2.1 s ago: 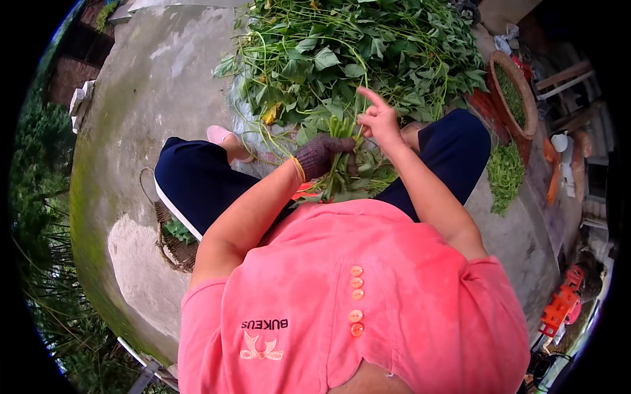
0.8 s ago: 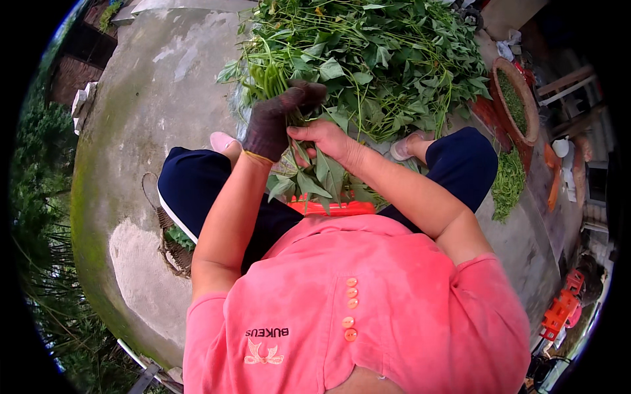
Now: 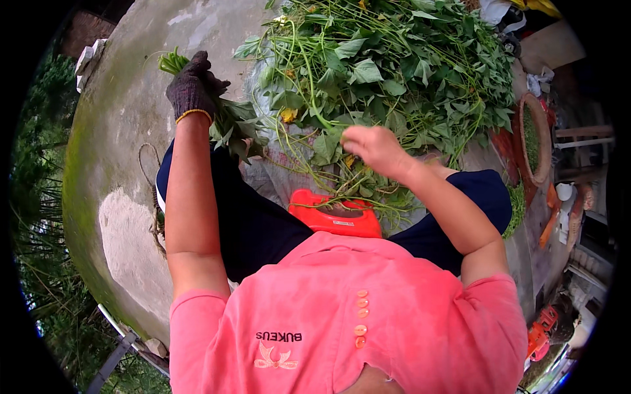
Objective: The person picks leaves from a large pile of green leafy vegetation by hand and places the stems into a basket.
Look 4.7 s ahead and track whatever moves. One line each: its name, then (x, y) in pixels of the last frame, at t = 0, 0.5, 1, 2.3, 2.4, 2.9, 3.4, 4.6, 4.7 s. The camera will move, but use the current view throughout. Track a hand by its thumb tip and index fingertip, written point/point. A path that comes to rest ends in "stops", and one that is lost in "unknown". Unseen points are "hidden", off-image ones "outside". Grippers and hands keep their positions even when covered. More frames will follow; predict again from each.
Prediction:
first bunch of leafy green stems: (215, 103) (229, 111) (232, 105) (223, 107) (230, 106) (234, 110) (236, 108) stops
thin stripped green vine: (330, 177) (367, 201) (339, 192) (329, 197) (332, 193) (364, 204) (364, 200) (366, 199) (357, 198)
left hand: (206, 56)/(207, 59) (218, 58)/(220, 60) (230, 58)/(232, 57) (218, 59)/(225, 57) (219, 57)/(226, 55) (224, 60)/(229, 58) (227, 56)/(232, 56) (242, 60)/(250, 63) (243, 59)/(250, 62)
right hand: (347, 146)/(346, 142) (389, 222)/(388, 219) (337, 124)/(342, 121) (333, 205)/(331, 198) (338, 201)/(335, 191) (393, 226)/(397, 220) (383, 220)/(385, 219) (395, 223)/(393, 222) (388, 222)/(388, 222)

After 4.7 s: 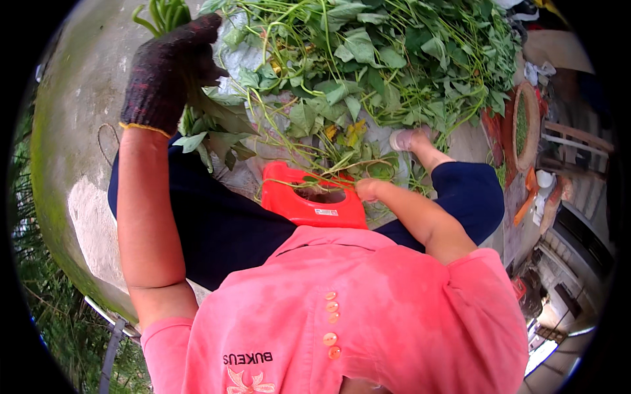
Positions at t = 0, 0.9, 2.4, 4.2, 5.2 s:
first bunch of leafy green stems: (199, 97) (185, 72) (214, 93) (315, 158) (335, 163)
thin stripped green vine: (340, 181) (337, 195) hidden hidden hidden
long green vine with leaf stalks: hidden outside (429, 136) (395, 141) (360, 135)
left hand: (202, 27)/(213, 29) (209, 26)/(211, 33) (191, 34)/(196, 45) (357, 141)/(353, 132) (362, 130)/(363, 130)
right hand: (369, 199)/(368, 198) (317, 11)/(317, 11) (420, 161)/(416, 165) (393, 139)/(386, 153) (366, 148)/(371, 146)

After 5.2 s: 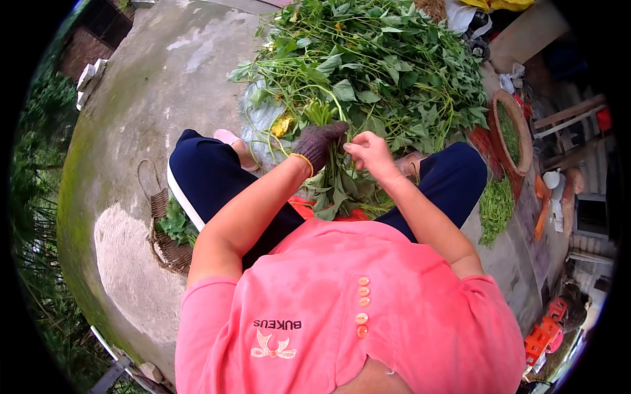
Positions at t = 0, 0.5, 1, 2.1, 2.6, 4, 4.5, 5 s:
first bunch of leafy green stems: (329, 156) (286, 151) (335, 163) (328, 161) (309, 148) (302, 148) (345, 173) (325, 164)
long green vine with leaf stalks: (343, 133) (374, 125) (364, 127) (348, 128) (339, 140) (375, 127) (371, 126) (358, 124)
left hand: (343, 127)/(345, 129) (300, 119)/(299, 120) (355, 145)/(354, 140) (339, 152)/(345, 148) (330, 130)/(326, 132) (319, 136)/(319, 134) (363, 163)/(360, 164) (341, 143)/(341, 145)
right hand: (349, 141)/(354, 142) (374, 140)/(374, 143) (360, 143)/(360, 124) (339, 155)/(343, 155) (341, 156)/(340, 156) (375, 119)/(369, 106) (374, 109)/(378, 102) (357, 139)/(356, 114)

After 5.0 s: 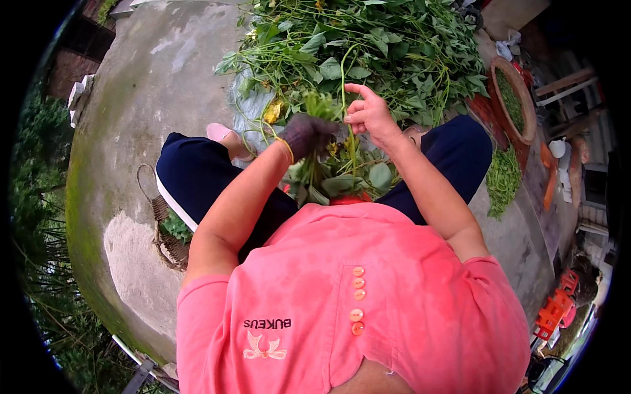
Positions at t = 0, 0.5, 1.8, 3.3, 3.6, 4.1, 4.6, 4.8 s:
first bunch of leafy green stems: (315, 146) (315, 147) (147, 197) hidden hidden hidden hidden hidden
long green vine with leaf stalks: (345, 100) (363, 98) (326, 175) (345, 150) (307, 157) (350, 177) (348, 175) (336, 165)
left hand: (330, 123)/(330, 124) (332, 131)/(331, 136) (135, 232)/(137, 221) (203, 62)/(208, 59) (254, 67)/(257, 67) (261, 74)/(263, 73) (267, 86)/(270, 78) (267, 83)/(268, 80)
right hand: (345, 117)/(342, 90) (358, 108)/(357, 106) (352, 162)/(352, 163) (354, 158)/(351, 154) (308, 183)/(298, 183) (357, 195)/(367, 191) (366, 182)/(367, 183) (352, 172)/(352, 171)

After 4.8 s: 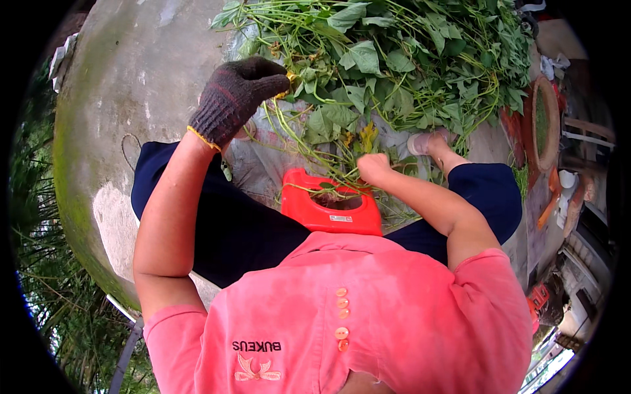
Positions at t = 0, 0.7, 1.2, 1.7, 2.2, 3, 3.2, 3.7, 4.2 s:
curved leafy green vine: hidden (288, 21) (298, 101) (402, 117) (471, 176) (404, 138) (408, 159) (387, 147) (362, 151)
second bunch of leafy green stems: hidden hidden hidden hidden hidden (324, 125) (266, 107) (352, 172) (331, 152)
left hand: (280, 85)/(281, 76) (288, 90)/(281, 85) (263, 67)/(272, 82) (387, 157)/(388, 138) (317, 110)/(315, 92) (356, 92)/(334, 92) (289, 68)/(278, 67) (393, 157)/(375, 146) (363, 129)/(353, 135)
right hand: (365, 175)/(365, 171) (289, 29)/(278, 5) (312, 136)/(313, 128) (406, 81)/(403, 104) (492, 133)/(479, 134) (400, 160)/(397, 151) (405, 166)/(397, 160) (376, 167)/(375, 144) (363, 149)/(365, 143)

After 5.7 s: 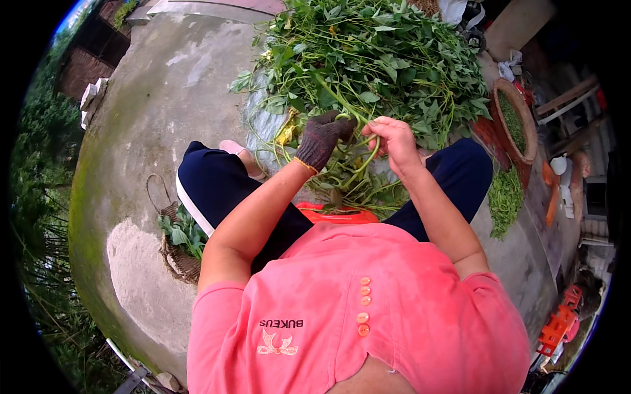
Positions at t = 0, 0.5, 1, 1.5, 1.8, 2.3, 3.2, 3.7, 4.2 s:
curved leafy green vine: (373, 133) (368, 136) (349, 118) (364, 132) (375, 120) (359, 125) (366, 121) (374, 111) (351, 98)
second bunch of leafy green stems: (330, 153) (327, 153) (320, 156) (314, 157) (288, 160) (331, 167) (332, 164) (332, 170) (322, 170)
left hand: (348, 122)/(350, 124) (338, 125)/(331, 125) (332, 114)/(335, 119) (335, 120)/(328, 119) (296, 108)/(290, 120) (340, 118)/(345, 129) (356, 129)/(348, 148) (354, 154)/(349, 146) (341, 145)/(341, 151)
right hand: (371, 123)/(367, 132) (362, 130)/(362, 139) (349, 115)/(356, 124) (365, 146)/(366, 150) (377, 141)/(376, 148) (363, 133)/(362, 142) (361, 132)/(363, 140) (369, 103)/(368, 113) (357, 111)/(363, 121)

